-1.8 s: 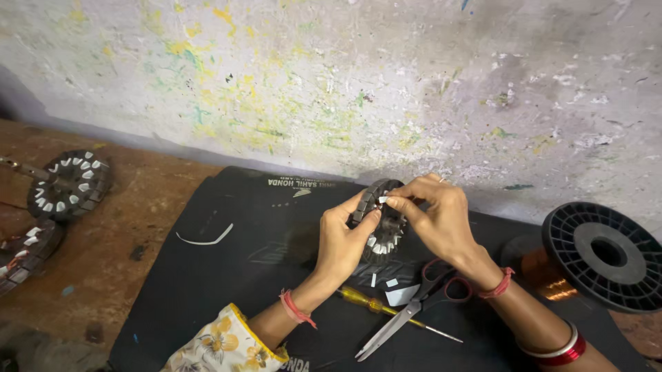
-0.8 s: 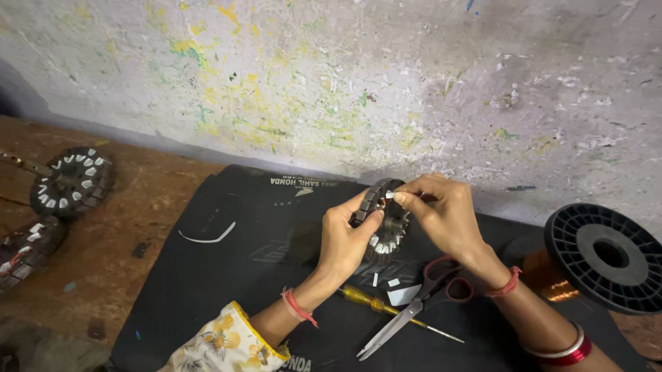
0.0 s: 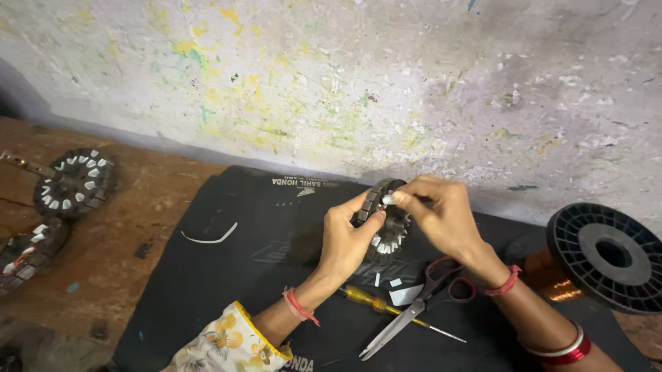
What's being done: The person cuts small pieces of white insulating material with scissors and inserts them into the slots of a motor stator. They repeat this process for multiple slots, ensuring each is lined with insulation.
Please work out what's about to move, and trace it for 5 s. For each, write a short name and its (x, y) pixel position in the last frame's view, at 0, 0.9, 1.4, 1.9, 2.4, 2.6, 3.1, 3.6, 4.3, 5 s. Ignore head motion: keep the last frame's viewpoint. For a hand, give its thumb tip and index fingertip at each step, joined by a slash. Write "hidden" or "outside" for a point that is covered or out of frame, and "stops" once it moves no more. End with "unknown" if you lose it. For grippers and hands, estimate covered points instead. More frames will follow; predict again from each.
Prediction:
right hand: (398, 197)/(397, 194) (402, 197)/(397, 190) (401, 198)/(397, 189) (398, 204)/(390, 197) (405, 215)/(390, 200) (405, 214)/(391, 202) (405, 217)/(390, 202) (401, 214)/(387, 199) (395, 211)/(389, 200) (393, 216)/(385, 203)

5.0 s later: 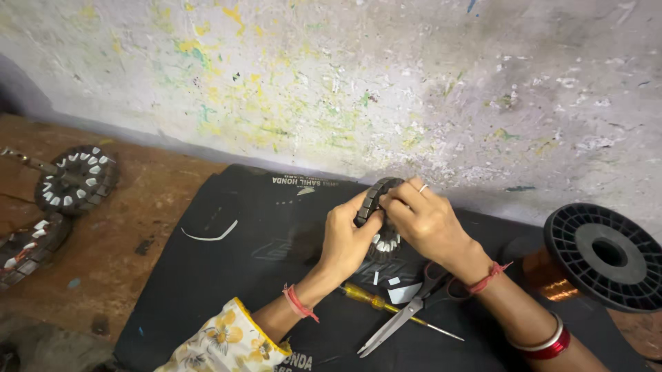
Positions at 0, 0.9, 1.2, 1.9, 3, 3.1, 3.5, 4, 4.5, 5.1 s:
left hand: (381, 211)/(384, 188) (380, 209)/(367, 176) (385, 210)/(383, 192) (379, 207)/(380, 200) (377, 211)/(372, 177) (378, 214)/(373, 181) stops
right hand: (392, 214)/(385, 200) (400, 202)/(400, 197) (395, 203)/(396, 201) (392, 207)/(389, 195) (405, 190)/(403, 187) (401, 194)/(399, 192) (399, 198)/(396, 192) (397, 196)/(396, 190) (397, 201)/(394, 194) (400, 206)/(392, 197)

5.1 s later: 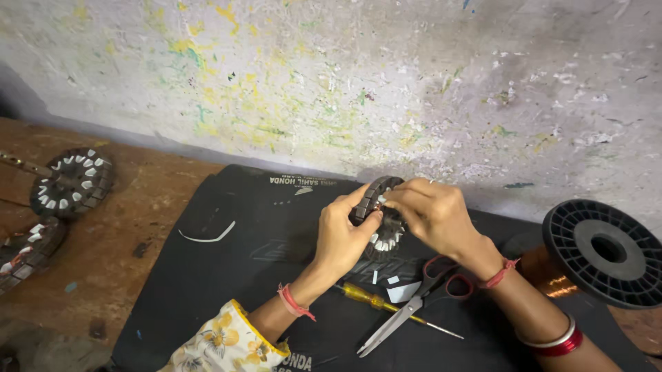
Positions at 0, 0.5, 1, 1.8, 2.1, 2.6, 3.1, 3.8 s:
left hand: (378, 214)/(375, 183) (378, 214)/(374, 181) (378, 211)/(377, 183) (377, 210)/(375, 183) (377, 211)/(375, 184) (379, 211)/(377, 182) (379, 211)/(376, 182) (367, 194)/(367, 194)
right hand: (398, 205)/(390, 197) (392, 197)/(395, 195) (391, 196)/(396, 196) (384, 198)/(391, 199) (395, 196)/(395, 191) (386, 200)/(388, 195) (385, 200)/(386, 192) (420, 260)/(421, 250)

